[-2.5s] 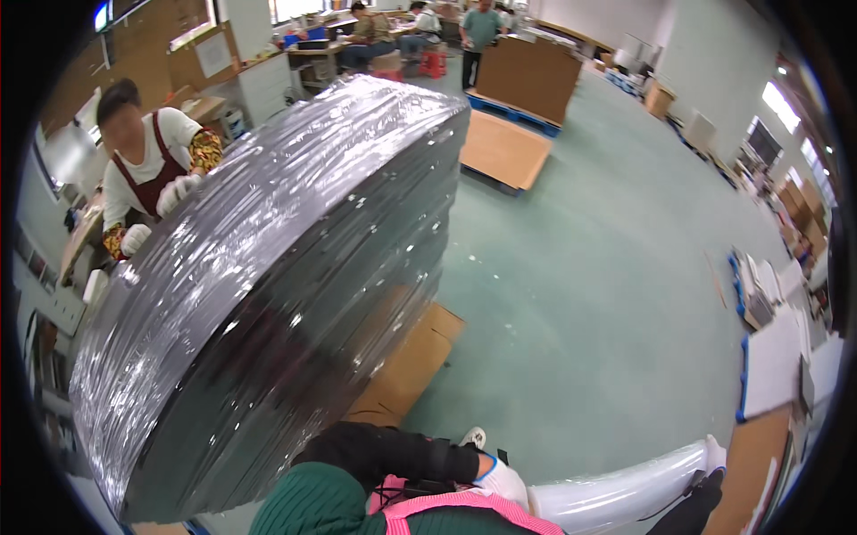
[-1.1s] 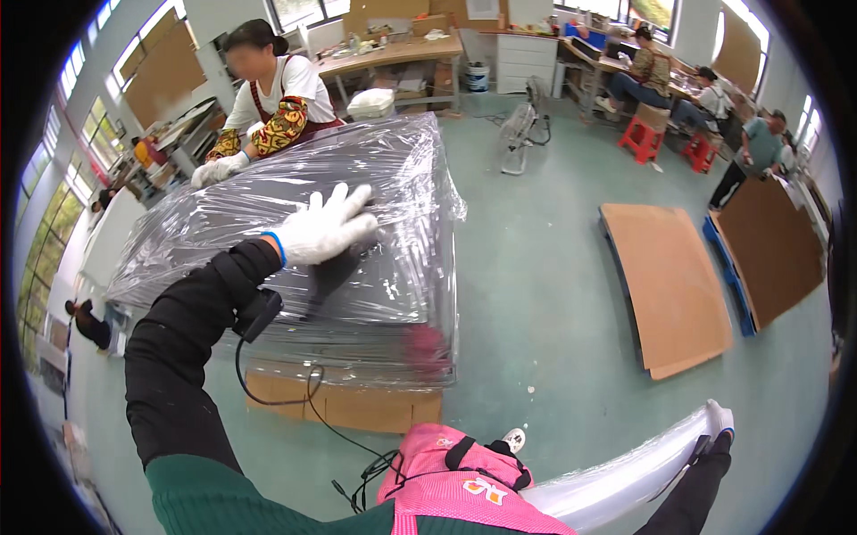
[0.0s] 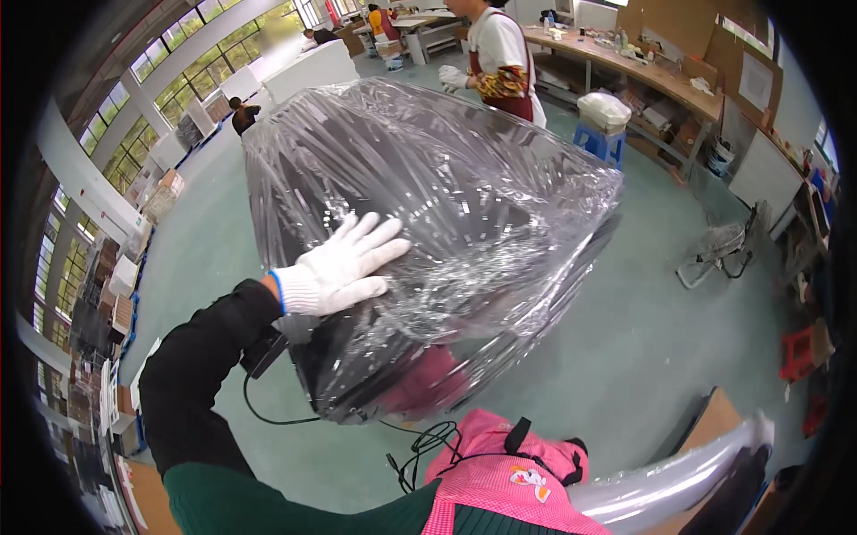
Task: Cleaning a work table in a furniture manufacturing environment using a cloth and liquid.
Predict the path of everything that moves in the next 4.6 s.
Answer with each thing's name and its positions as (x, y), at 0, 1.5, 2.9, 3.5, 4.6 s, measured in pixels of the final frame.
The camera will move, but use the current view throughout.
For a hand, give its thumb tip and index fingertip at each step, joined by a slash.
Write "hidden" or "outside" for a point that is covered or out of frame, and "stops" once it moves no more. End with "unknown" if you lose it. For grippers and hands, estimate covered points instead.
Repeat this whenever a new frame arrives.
roll of clear stretch film: (669, 481) (755, 235) (691, 143) (693, 146) (611, 76)
left hand: (378, 285)/(400, 242) (737, 239)/(731, 257) (677, 140)/(671, 156) (652, 119)/(655, 133) (579, 69)/(584, 73)
right hand: (757, 412)/(752, 420) (762, 190)/(765, 200) (683, 104)/(689, 110) (722, 132)/(723, 135) (637, 60)/(648, 67)

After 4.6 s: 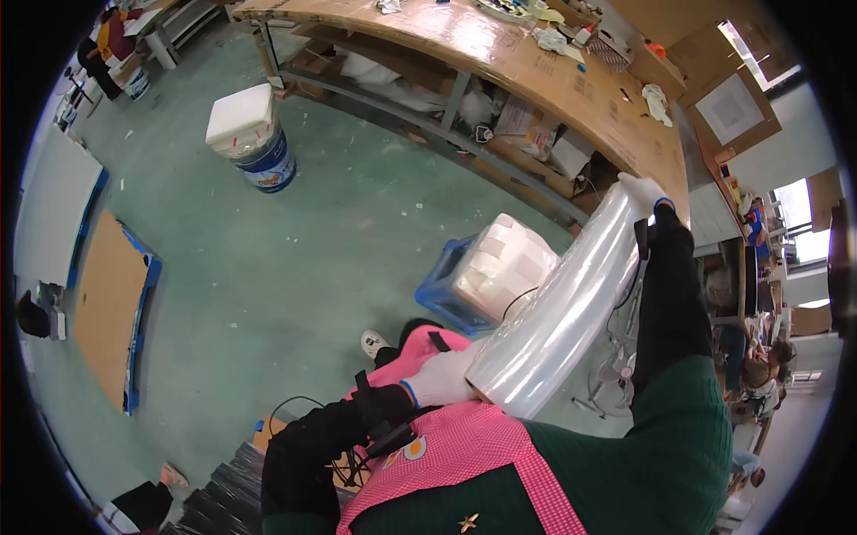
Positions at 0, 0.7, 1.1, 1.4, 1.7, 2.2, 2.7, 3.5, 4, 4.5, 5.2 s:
roll of clear stretch film: (562, 308) (396, 142) (345, 146) (354, 130) (362, 134) (370, 105) (407, 88) hidden hidden hidden hidden
left hand: (496, 389)/(495, 341) (327, 160)/(326, 148) (275, 154)/(281, 155) (299, 131)/(301, 129) (317, 129)/(317, 124) (343, 102)/(344, 94) (396, 63)/(396, 60) (410, 143)/(409, 147) (403, 145)/(401, 146) (391, 130)/(382, 136) (432, 90)/(421, 98)
right hand: (619, 175)/(628, 187) (461, 82)/(471, 98) (411, 104)/(422, 123) (422, 100)/(426, 110) (422, 105)/(422, 112) (405, 101)/(409, 110) (408, 113)/(414, 111) (391, 136)/(390, 141) (421, 133)/(419, 141) (437, 179)/(436, 190) (534, 80)/(528, 90)

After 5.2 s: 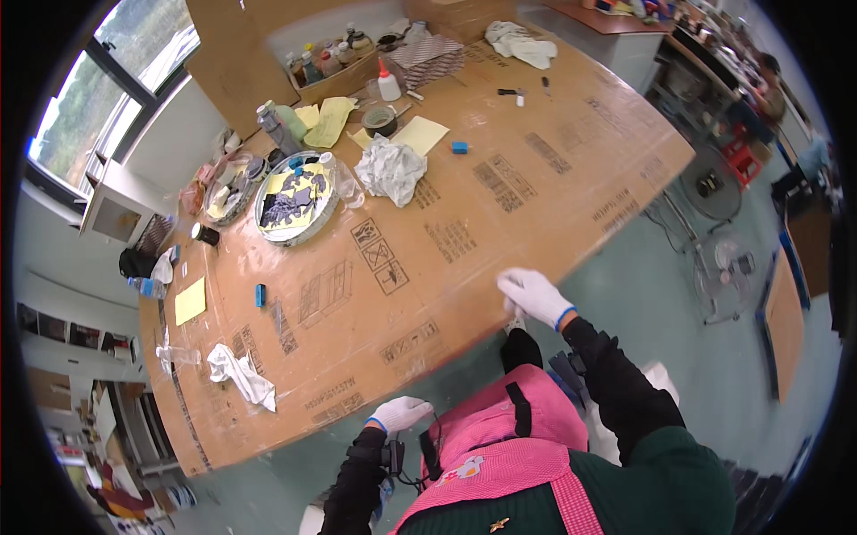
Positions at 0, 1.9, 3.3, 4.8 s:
small blue block: (459, 147) (459, 147) (321, 167) (320, 165)
left hand: (430, 405)/(427, 408) outside (394, 313)/(358, 299) outside
right hand: (500, 282)/(500, 288) (468, 110)/(467, 91) (332, 165)/(319, 152) (519, 105)/(514, 105)

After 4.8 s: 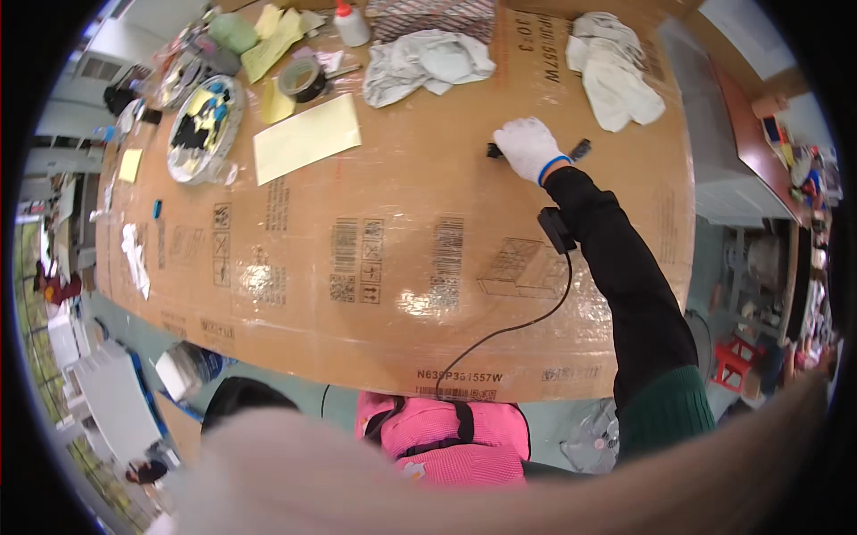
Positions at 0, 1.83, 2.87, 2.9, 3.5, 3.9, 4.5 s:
large white cloth: (426, 63) (426, 63) (426, 63) (426, 63) (426, 63) (437, 62) (368, 145)
greyish-white rag: (603, 37) (617, 37) (642, 195) (639, 204) (462, 153) (461, 143) (466, 77)
small dark sticks: (497, 150) (432, 219) (427, 216) (428, 215) (290, 178) (293, 182) (298, 191)
left hand: outside (439, 214)/(437, 214) (441, 218)/(432, 213) (440, 217)/(431, 212) (302, 171)/(295, 168) (393, 88)/(392, 65) (320, 197)/(313, 186)
right hand: (512, 151)/(506, 145) (624, 32)/(629, 26) (673, 181)/(664, 153) (660, 200)/(650, 172) (415, 143)/(422, 116) (444, 114)/(460, 102) (444, 84)/(447, 66)

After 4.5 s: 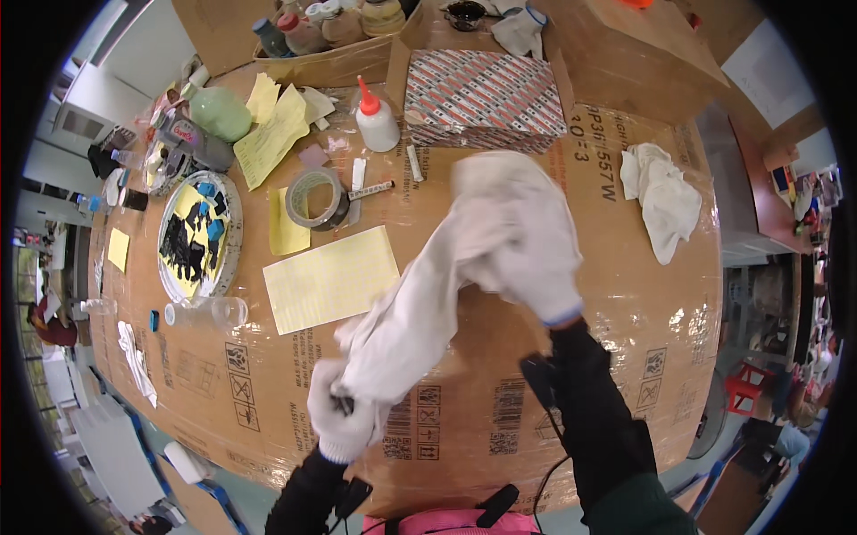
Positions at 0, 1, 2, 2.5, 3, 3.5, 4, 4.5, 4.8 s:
large white cloth: (408, 314) (338, 431) (461, 251) (447, 254) (442, 251) (420, 281) (431, 286) (411, 298) (423, 289)
greyish-white rag: (516, 207) (577, 289) (672, 331) (654, 224) (617, 192) (692, 224) (624, 133) (696, 180) (706, 229)
cream cloth: (663, 197) (663, 197) (663, 197) (660, 188) (571, 100) (504, 172) stops
small dark sticks: (343, 403) hidden (435, 328) (425, 348) (420, 349) (405, 361) (422, 360) (404, 375) (409, 359)
left hand: (360, 386)/(351, 376) (335, 465)/(303, 446) (441, 319)/(422, 292) (441, 343)/(429, 329) (424, 343)/(410, 333) (426, 350)/(411, 337) (439, 351)/(423, 341) (422, 360)/(405, 347) (422, 351)/(403, 336)
right hand: (499, 232)/(499, 203) (566, 286)/(594, 265) (672, 331)/(676, 310) (660, 198)/(662, 186) (637, 160)/(629, 129) (684, 221)/(685, 212) (619, 142)/(625, 110) (688, 171)/(690, 161) (696, 243)/(701, 233)

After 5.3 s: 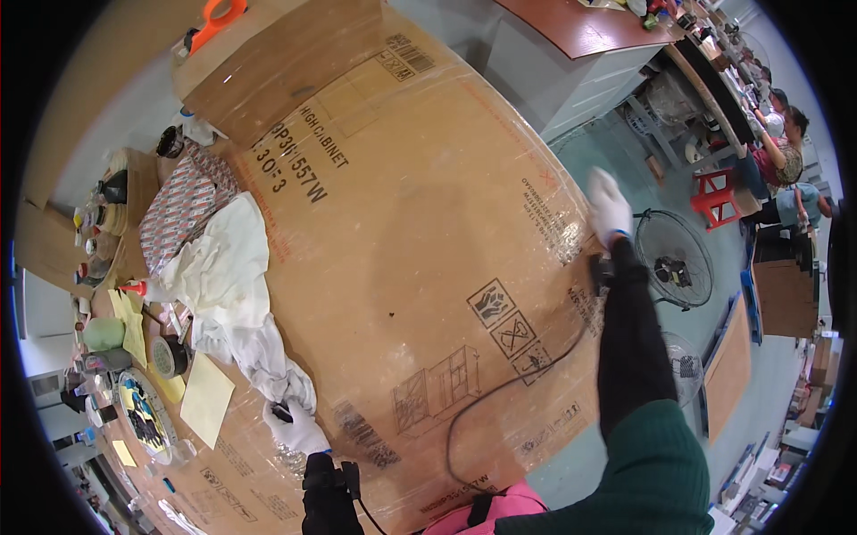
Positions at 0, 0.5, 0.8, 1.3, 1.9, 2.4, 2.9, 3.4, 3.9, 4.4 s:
large white cloth: (257, 354) (259, 342) (252, 349) (246, 341) (263, 337) (252, 290) (271, 244) stops
greyish-white rag: (603, 198) (368, 340) (611, 266) (453, 403) (664, 386) (487, 411) (482, 291) (318, 431) (384, 449) (389, 452)
large yellow paper sheet: (206, 399) (206, 399) (206, 399) (206, 399) (206, 399) (206, 399) (206, 399) (206, 399) (209, 393) (143, 343)
small dark sticks: (281, 413) (281, 397) (274, 401) (267, 395) (278, 387) (223, 300) (300, 457) (249, 498) (199, 442) (157, 374)
left hand: (294, 393)/(278, 393) (290, 383)/(275, 382) (286, 385)/(271, 383) (279, 382)/(265, 380) (284, 378)/(277, 377) (247, 284)/(246, 283) (299, 443)/(304, 423) (251, 496)/(252, 490) (210, 398)/(189, 387) (162, 370)/(168, 367)
right hand: (605, 197)/(600, 177) (366, 371)/(351, 341) (610, 274)/(617, 260) (448, 427)/(440, 410) (652, 379)/(648, 368) (478, 425)/(475, 411) (470, 304)/(475, 262) (304, 469)/(286, 456) (375, 456)/(369, 441) (379, 454)/(371, 439)

